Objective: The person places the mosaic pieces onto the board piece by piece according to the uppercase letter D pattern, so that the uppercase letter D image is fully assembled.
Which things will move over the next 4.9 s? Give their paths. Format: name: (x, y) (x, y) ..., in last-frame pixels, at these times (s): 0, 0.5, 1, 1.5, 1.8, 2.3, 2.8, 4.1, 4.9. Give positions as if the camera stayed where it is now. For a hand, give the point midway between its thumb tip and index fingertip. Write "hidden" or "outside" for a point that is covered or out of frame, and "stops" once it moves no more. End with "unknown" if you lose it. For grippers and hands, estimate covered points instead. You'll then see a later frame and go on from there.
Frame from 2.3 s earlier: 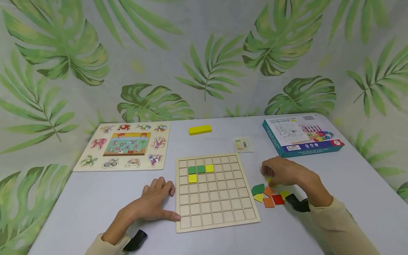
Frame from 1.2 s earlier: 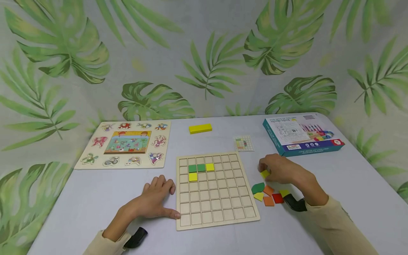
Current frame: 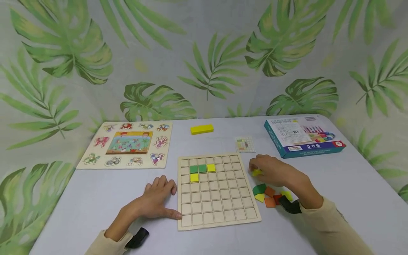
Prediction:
yellow square tile: (256, 172) (230, 175) (202, 181) (194, 187) stops
left hand: (181, 204) (180, 204) (181, 204) (181, 204) (180, 204) (181, 205) (181, 206) (181, 213) (182, 211)
right hand: (254, 174) (229, 176) (204, 182) (196, 187) (196, 189) (198, 191) (204, 197) (282, 199) (282, 195)

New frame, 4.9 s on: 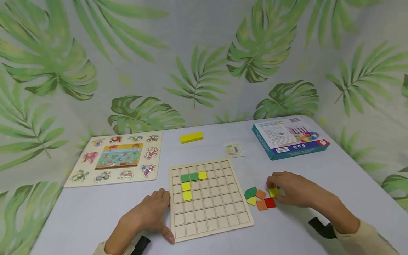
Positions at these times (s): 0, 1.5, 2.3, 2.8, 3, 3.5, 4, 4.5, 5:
yellow square tile: (273, 191) (191, 204) stops
right hand: (272, 196) (193, 201) (191, 204) (195, 204) (195, 206) (197, 212) (211, 205) (230, 189) (257, 199)

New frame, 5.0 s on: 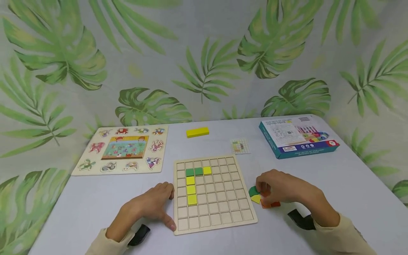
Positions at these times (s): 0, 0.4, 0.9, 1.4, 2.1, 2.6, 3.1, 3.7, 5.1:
orange square tile: (266, 203) (265, 203) (265, 203) (265, 201) (226, 197) (207, 199) (194, 207) (191, 209) (193, 210)
right hand: (262, 198) (267, 204) (266, 204) (265, 203) (228, 197) (209, 199) (195, 206) (196, 211) (239, 209)

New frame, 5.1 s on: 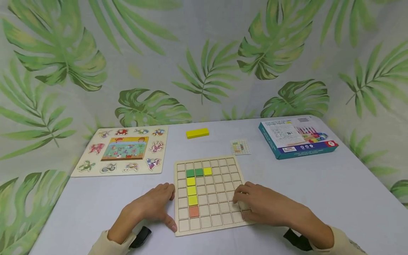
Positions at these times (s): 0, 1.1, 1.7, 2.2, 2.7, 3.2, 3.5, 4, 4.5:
orange square tile: (267, 192) (267, 192) (265, 193) (265, 190) (242, 195) (220, 199) (208, 204) (205, 211) (203, 211)
right hand: (240, 209) (276, 205) (266, 196) (264, 193) (242, 196) (221, 200) (210, 204) (207, 211) (209, 213)

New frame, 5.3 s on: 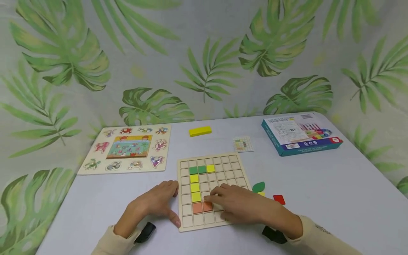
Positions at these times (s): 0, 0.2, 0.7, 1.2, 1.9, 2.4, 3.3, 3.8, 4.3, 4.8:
yellow quarter-circle tile: (262, 193) (262, 193) (262, 193) (259, 195) (265, 199) (263, 190) (230, 186) (224, 188) (220, 196) (219, 203)
right hand: (216, 205) (225, 201) (259, 197) (260, 197) (267, 200) (261, 193) (231, 187) (226, 190) (222, 195) (220, 201)

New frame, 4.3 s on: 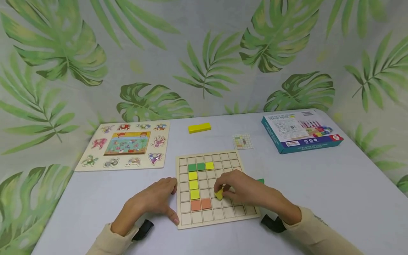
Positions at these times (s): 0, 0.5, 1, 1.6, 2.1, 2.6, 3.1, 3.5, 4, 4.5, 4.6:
yellow quarter-circle tile: (219, 194) (218, 201) stops
right hand: (221, 194) (219, 199) (221, 207) (221, 208) (224, 203) (241, 188) (255, 183) stops

